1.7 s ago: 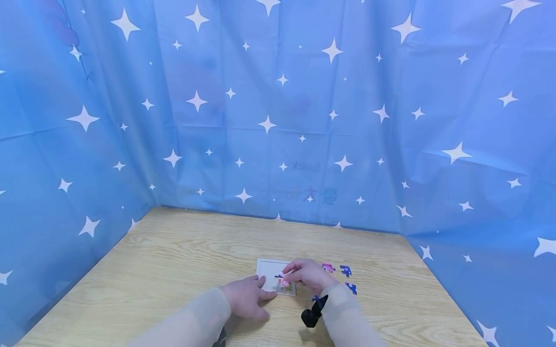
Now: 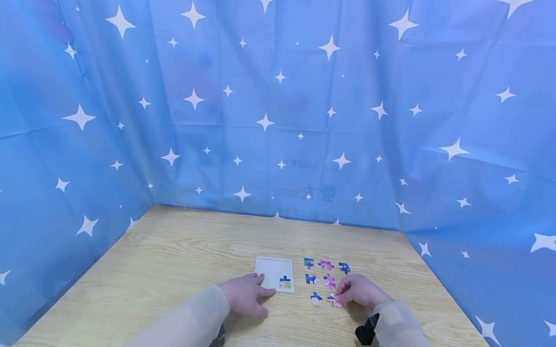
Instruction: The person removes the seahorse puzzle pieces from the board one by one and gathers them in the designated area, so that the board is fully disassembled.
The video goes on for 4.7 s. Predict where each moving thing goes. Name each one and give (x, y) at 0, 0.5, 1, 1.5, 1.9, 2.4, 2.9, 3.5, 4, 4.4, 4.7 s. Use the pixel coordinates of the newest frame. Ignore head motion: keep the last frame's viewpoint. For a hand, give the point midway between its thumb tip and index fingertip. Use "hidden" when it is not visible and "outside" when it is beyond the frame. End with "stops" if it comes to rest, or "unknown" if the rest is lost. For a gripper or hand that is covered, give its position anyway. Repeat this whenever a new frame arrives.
yellow and blue corner puzzle piece: (285, 283) (285, 283) (285, 283) (284, 283) (284, 283) (284, 282) (284, 281) (285, 280) (284, 282) (285, 281) (302, 278)
right hand: (345, 300) (331, 277) (296, 279) (290, 282) (290, 281) (290, 281) (290, 281) (291, 281) (291, 279) (293, 275) (310, 273)

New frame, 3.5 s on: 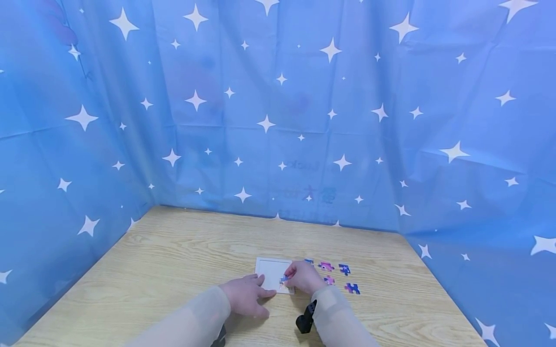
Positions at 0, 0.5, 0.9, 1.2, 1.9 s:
yellow and blue corner puzzle piece: (285, 281) (285, 283) (286, 282) (302, 279) (356, 304)
right hand: (291, 282) (292, 280) (293, 276) (311, 275) (364, 298)

